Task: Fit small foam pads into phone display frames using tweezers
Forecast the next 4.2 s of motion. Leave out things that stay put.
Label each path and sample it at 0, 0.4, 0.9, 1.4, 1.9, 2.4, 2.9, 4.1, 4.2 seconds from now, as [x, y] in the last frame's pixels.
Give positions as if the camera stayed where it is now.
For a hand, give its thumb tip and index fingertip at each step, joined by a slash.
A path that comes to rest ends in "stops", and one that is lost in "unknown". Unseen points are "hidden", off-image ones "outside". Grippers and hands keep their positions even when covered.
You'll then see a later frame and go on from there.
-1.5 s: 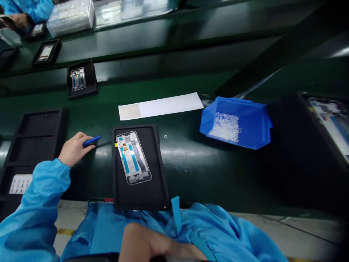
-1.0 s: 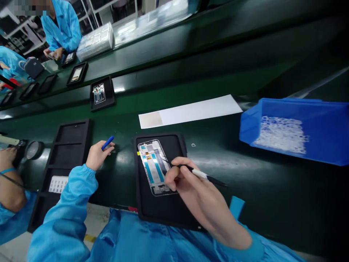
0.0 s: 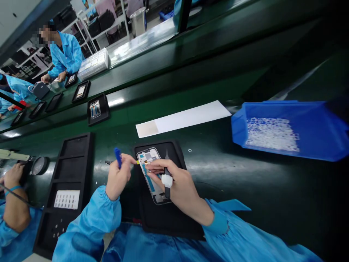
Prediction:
blue pen-like tool with cream tip: [118, 158] [120, 184] [119, 179] [127, 190] [120, 167] [124, 158] [137, 158] [147, 168] [145, 168]
black tweezers with white wrap: [167, 180] [165, 184] [176, 175] [176, 172] [275, 141] [164, 148] [171, 164] stops
left hand: [130, 156]/[133, 163] [128, 177]/[140, 184] [134, 176]/[130, 176] [142, 181]/[141, 182] [133, 168]/[124, 164] [132, 157]/[129, 154] [143, 160]/[143, 156] [151, 164]/[157, 163] [151, 165]/[156, 164]
right hand: [150, 173]/[149, 167] [150, 176]/[147, 170] [154, 171]/[159, 162] [158, 168]/[161, 162] [253, 131]/[260, 123] [166, 149]/[154, 145] [170, 164]/[160, 157] stops

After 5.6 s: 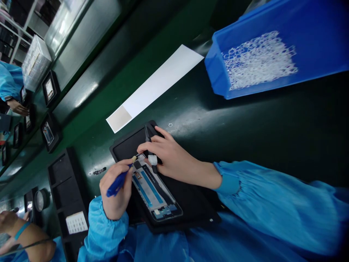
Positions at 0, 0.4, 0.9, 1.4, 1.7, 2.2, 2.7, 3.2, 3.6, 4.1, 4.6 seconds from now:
blue pen-like tool with cream tip: [119, 180] [106, 172] [102, 182] [107, 182] [106, 179] [107, 178] [116, 175] [119, 174] [118, 180] [123, 186] [125, 190]
black tweezers with white wrap: [152, 156] [159, 164] [164, 165] [162, 169] [161, 168] [155, 158] stops
left hand: [130, 170]/[129, 171] [117, 168]/[108, 171] [113, 178]/[103, 181] [117, 177]/[107, 180] [116, 175]/[106, 177] [119, 172]/[112, 175] [127, 168]/[125, 167] [129, 168]/[130, 165] [129, 171]/[129, 171] [130, 172]/[132, 174] [132, 174]/[135, 176]
right hand: [154, 155]/[140, 155] [141, 162]/[141, 159] [141, 165]/[144, 161] [141, 168]/[142, 164] [141, 168]/[143, 164] [145, 156]/[139, 154] [151, 155]/[139, 155] stops

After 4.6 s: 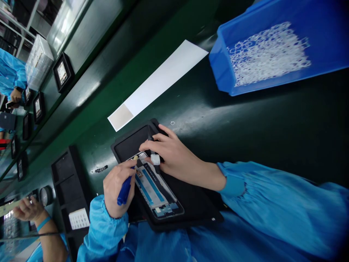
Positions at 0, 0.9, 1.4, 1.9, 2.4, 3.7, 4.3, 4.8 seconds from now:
blue pen-like tool with cream tip: [125, 188] [105, 165] [151, 171] [126, 143] [131, 127] [131, 126] [131, 149] [134, 150]
black tweezers with white wrap: [155, 157] [157, 158] [148, 133] [141, 111] [134, 91] [141, 86] [156, 144] [156, 145]
left hand: [133, 172]/[135, 173] [115, 163]/[113, 163] [137, 166]/[141, 158] [120, 145]/[124, 134] [124, 130]/[131, 121] [124, 130]/[131, 120] [134, 154]/[133, 158] [135, 154]/[134, 159]

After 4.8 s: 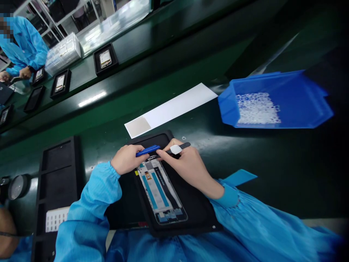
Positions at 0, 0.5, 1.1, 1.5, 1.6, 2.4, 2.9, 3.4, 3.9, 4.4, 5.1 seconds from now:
blue pen-like tool with cream tip: [147, 151] [147, 152] [147, 151] [147, 152] [148, 153] [150, 153] [137, 208] [78, 144] [99, 154] [105, 167] [121, 171]
black tweezers with white wrap: [175, 149] [175, 149] [176, 149] [175, 149] [175, 149] [173, 151] [205, 162] [186, 160] [170, 159] [170, 159] [171, 178]
black tray with phone display frame: [167, 186] [167, 186] [167, 186] [167, 186] [167, 186] [167, 186] [166, 188] [110, 119] [81, 101] stops
left hand: [147, 155]/[143, 160] [148, 156]/[145, 159] [147, 156]/[145, 159] [147, 155]/[145, 159] [148, 157]/[145, 158] [147, 156]/[146, 158] [140, 206]/[134, 184] [92, 139]/[89, 137] [103, 152]/[103, 151] [108, 166]/[109, 163] [148, 174]/[136, 170]
right hand: [158, 149]/[164, 158] [158, 149]/[165, 159] [159, 149]/[166, 158] [158, 149]/[166, 158] [159, 150]/[167, 158] [157, 151]/[169, 159] [185, 158]/[182, 162] unknown

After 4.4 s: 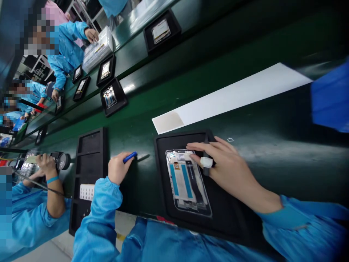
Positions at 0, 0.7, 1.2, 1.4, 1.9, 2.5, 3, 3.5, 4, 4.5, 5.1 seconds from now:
blue pen-like tool with cream tip: [129, 157] [145, 164] [138, 190] [140, 186] [145, 166] [144, 166] [146, 170] [148, 167] [141, 161] [162, 148] [166, 147]
black tweezers with white wrap: [207, 161] [204, 180] [207, 178] [207, 179] [221, 178] [215, 176] [218, 175] [216, 172] outside [208, 156] [209, 156]
left hand: [132, 158]/[133, 155] [174, 171]/[162, 165] [133, 188]/[160, 188] [137, 182]/[160, 188] [158, 163]/[154, 164] [160, 164]/[152, 165] [159, 168]/[154, 169] [158, 166]/[152, 166] [156, 158]/[146, 157] [177, 149]/[171, 145] [181, 149]/[177, 145]
right hand: [192, 154]/[185, 148] [177, 175]/[173, 162] [180, 175]/[179, 162] [179, 177]/[179, 164] [187, 172]/[189, 161] [185, 174]/[187, 156] [188, 175]/[184, 156] [188, 173]/[184, 155] outside [203, 151]/[192, 146] [205, 153]/[195, 146]

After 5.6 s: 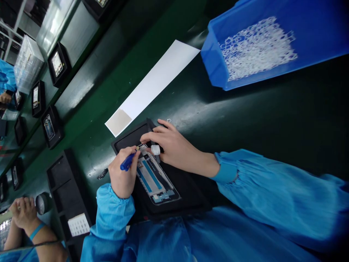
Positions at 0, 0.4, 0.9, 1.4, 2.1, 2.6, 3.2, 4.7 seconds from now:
blue pen-like tool with cream tip: [128, 161] [88, 169] [148, 159] [132, 164] [131, 129] [132, 130] [123, 135] [138, 138]
black tweezers with white wrap: [155, 148] [154, 149] [177, 125] [279, 38] [134, 94] [130, 95] [162, 132] [158, 140]
left hand: [138, 153]/[136, 152] [110, 155]/[113, 156] [134, 159]/[138, 148] [118, 158]/[123, 145] [117, 130]/[126, 118] [117, 131]/[127, 119] [124, 138]/[126, 138] [135, 147]/[136, 149]
right hand: [153, 145]/[142, 145] [149, 145]/[142, 143] [172, 122]/[164, 120] [260, 41]/[239, 32] [122, 101]/[125, 104] [122, 104]/[126, 104] [143, 136]/[152, 139] [143, 143]/[150, 147]

